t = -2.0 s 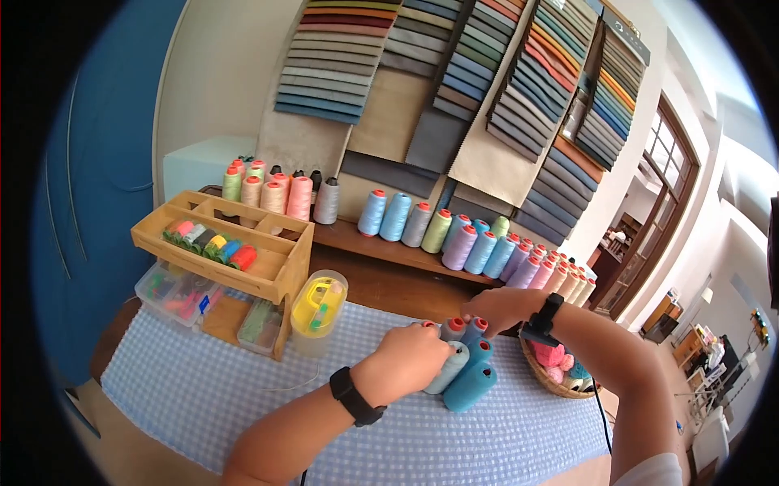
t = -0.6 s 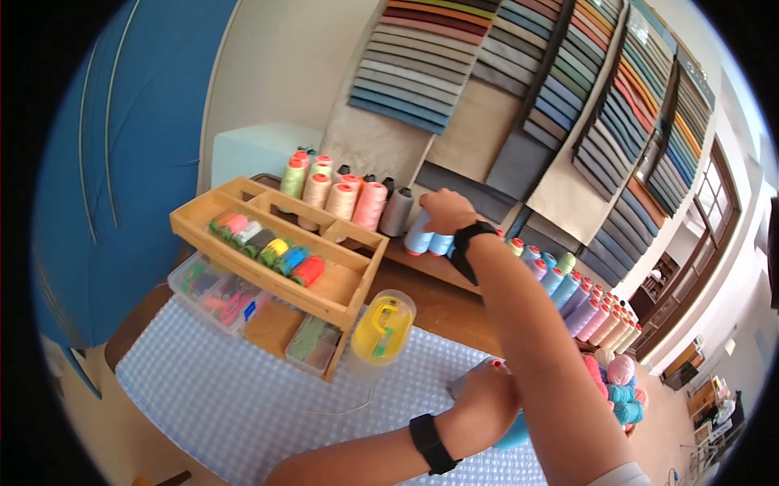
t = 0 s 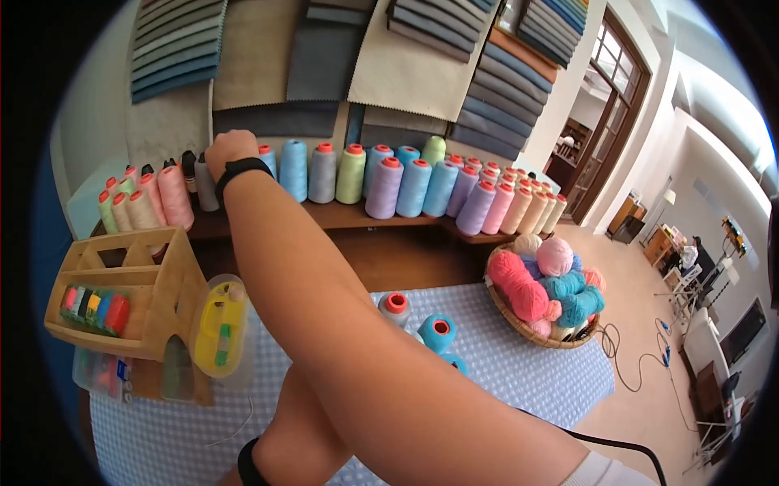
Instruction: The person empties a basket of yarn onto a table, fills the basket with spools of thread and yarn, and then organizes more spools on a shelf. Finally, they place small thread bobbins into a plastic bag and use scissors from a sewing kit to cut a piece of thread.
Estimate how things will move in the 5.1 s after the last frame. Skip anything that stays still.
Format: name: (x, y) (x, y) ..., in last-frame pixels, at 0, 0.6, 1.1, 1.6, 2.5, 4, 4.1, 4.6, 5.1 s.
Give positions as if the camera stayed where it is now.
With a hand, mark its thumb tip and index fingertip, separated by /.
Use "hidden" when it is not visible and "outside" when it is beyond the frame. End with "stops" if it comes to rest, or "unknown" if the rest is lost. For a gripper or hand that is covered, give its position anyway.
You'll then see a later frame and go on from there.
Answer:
light blue thread spool: (239, 194) (239, 194) (240, 189) (237, 187) (238, 178) stops
teal thread spool: (436, 333) hidden hidden hidden (453, 350) (358, 194) (360, 195) (341, 199) (308, 211)
left hand: (283, 195)/(286, 191) (168, 213)/(172, 216) (269, 303)/(269, 288) (371, 376)/(376, 348) (378, 389)/(397, 349) stops
right hand: (215, 158)/(216, 159) (230, 176)/(227, 159) (237, 178)/(236, 163) (223, 167)/(229, 144) (461, 360)/(441, 324) (353, 187)/(350, 158) (357, 183)/(351, 153) (354, 211)/(344, 165) (347, 197)/(346, 155)

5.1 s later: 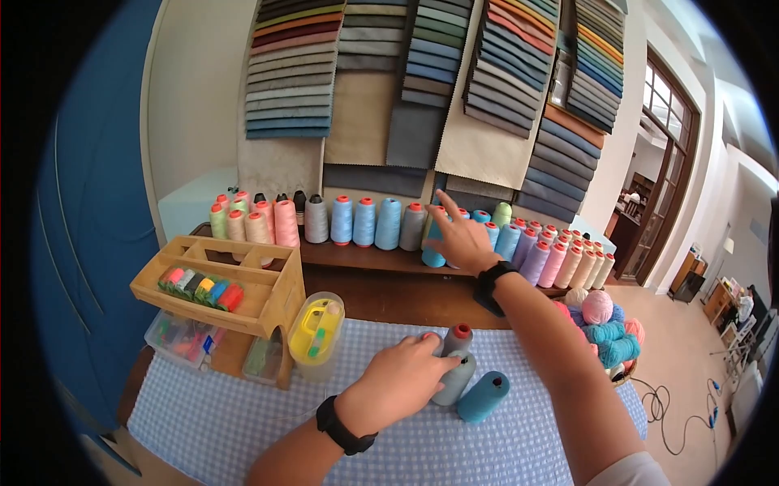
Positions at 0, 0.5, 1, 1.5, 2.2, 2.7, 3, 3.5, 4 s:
gray thread spool: (458, 340) (458, 343) (426, 267) (411, 249) (406, 244) (406, 243) (405, 244) (403, 245) (380, 255)
right hand: (431, 247)/(432, 215) (475, 357)/(447, 336) (440, 272)/(427, 249) (420, 247)/(416, 228) (415, 241)/(417, 221) (419, 239)/(417, 217) (420, 239)/(417, 216) (415, 233)/(414, 207) (482, 366)/(493, 346)

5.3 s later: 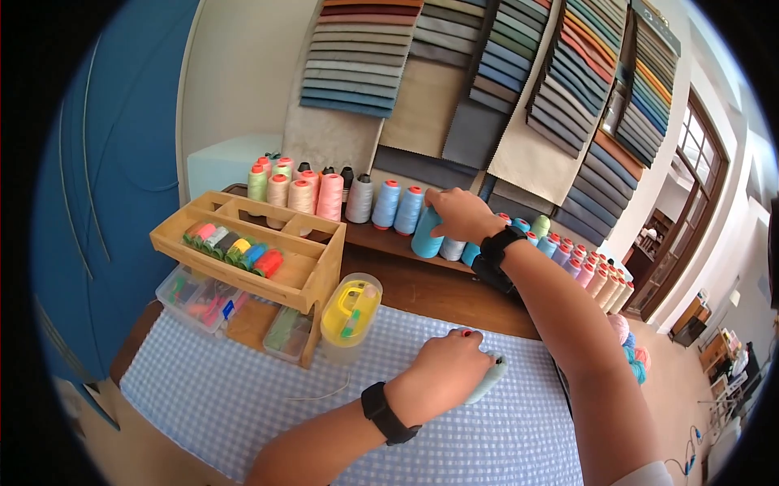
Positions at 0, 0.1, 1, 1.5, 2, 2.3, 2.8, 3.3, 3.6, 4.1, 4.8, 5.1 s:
pale mint thread spool: (489, 380) (489, 380) (489, 380) (489, 380) (489, 380) (483, 385) (496, 310) (414, 229) (405, 232) (401, 228) stops
left hand: (467, 379)/(487, 358) (468, 380)/(487, 360) (468, 377)/(484, 359) (468, 379)/(485, 360) (467, 383)/(489, 360) (468, 383)/(487, 361) (464, 373)/(460, 360) (460, 373)/(459, 371) stops
right hand: (434, 235)/(432, 206) (436, 235)/(435, 205) (434, 237)/(440, 208) (433, 237)/(438, 204) (503, 342)/(479, 318) (488, 395)/(487, 355) (512, 320)/(505, 288) (429, 234)/(421, 206) (415, 236)/(409, 210) (410, 237)/(408, 204) (412, 222)/(405, 198) (411, 224)/(403, 200)

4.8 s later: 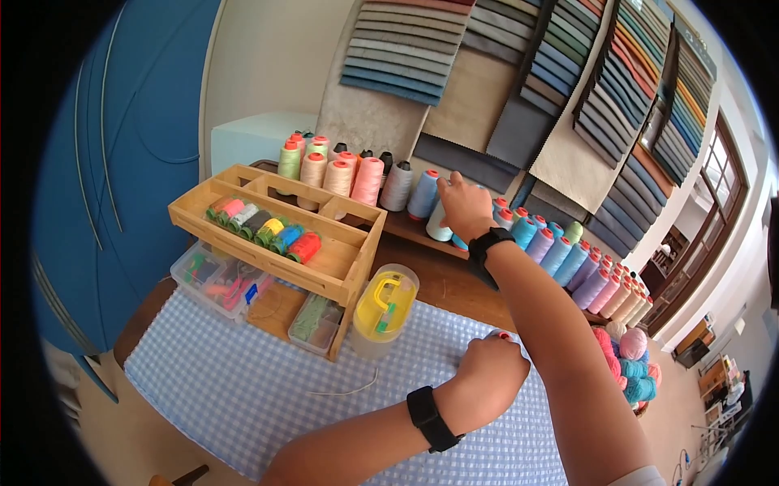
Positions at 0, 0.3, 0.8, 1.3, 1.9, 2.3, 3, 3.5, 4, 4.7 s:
gray thread spool: (502, 338) (502, 338) (502, 338) (504, 352) (507, 359) (483, 362) (451, 235) (402, 209) stops
left hand: (493, 378)/(495, 378) (493, 380)/(495, 379) (496, 379)/(492, 372) (506, 382)/(505, 364) (518, 357)/(524, 333) (490, 376)/(501, 348) (465, 248)/(472, 222) (415, 214)/(409, 184) (417, 216)/(411, 184) (411, 218)/(412, 179)
right hand: (452, 215)/(446, 190) (450, 218)/(445, 192) (537, 233)/(547, 250) (654, 307)/(654, 338) (693, 317)/(686, 344) (702, 320)/(694, 346) (704, 321)/(697, 348) (702, 318)/(694, 343) (703, 316)/(694, 341) (696, 312)/(692, 341)

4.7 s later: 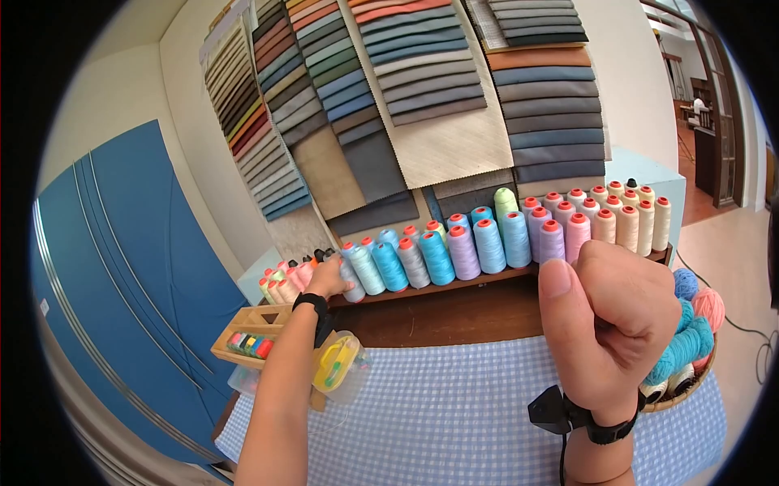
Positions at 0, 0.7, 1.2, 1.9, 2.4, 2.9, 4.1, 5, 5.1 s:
left hand: (350, 288)/(340, 258) (353, 289)/(338, 249) (353, 287)/(336, 242) (359, 290)/(341, 238) (365, 288)/(341, 240) (359, 287)/(344, 239) (327, 367)/(338, 355) (244, 349)/(262, 332) (249, 345)/(266, 332)
right hand: (542, 266)/(593, 323) (536, 269)/(584, 324) (536, 266)/(584, 324) (537, 260)/(585, 315) (548, 260)/(596, 316) (557, 256)/(596, 315) (537, 265)/(583, 324) (490, 286)/(543, 330) (493, 285)/(547, 329)

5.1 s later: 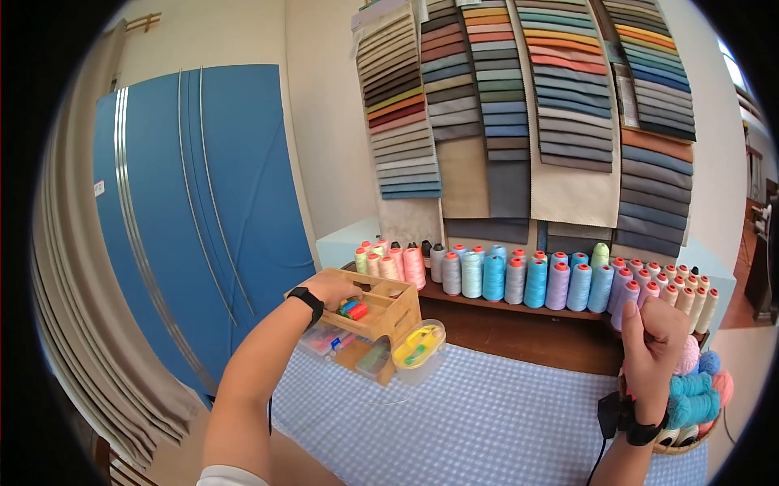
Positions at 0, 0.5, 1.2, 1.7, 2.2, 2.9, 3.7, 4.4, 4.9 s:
clear plastic bobbin bag: (349, 307) (343, 293) (436, 295) (502, 366) (524, 365) (548, 343) hidden hidden hidden
small pink thread bobbin: hidden hidden hidden (493, 361) (522, 360) (533, 402) (544, 449) (546, 439) (533, 423)
left hand: (335, 303)/(356, 297) (329, 306)/(347, 287) (421, 312)/(431, 276) (515, 402)/(518, 390) (522, 410)/(524, 397) (526, 419)/(542, 403) (456, 459)/(462, 450) (494, 434)/(501, 420) (505, 433)/(514, 415)

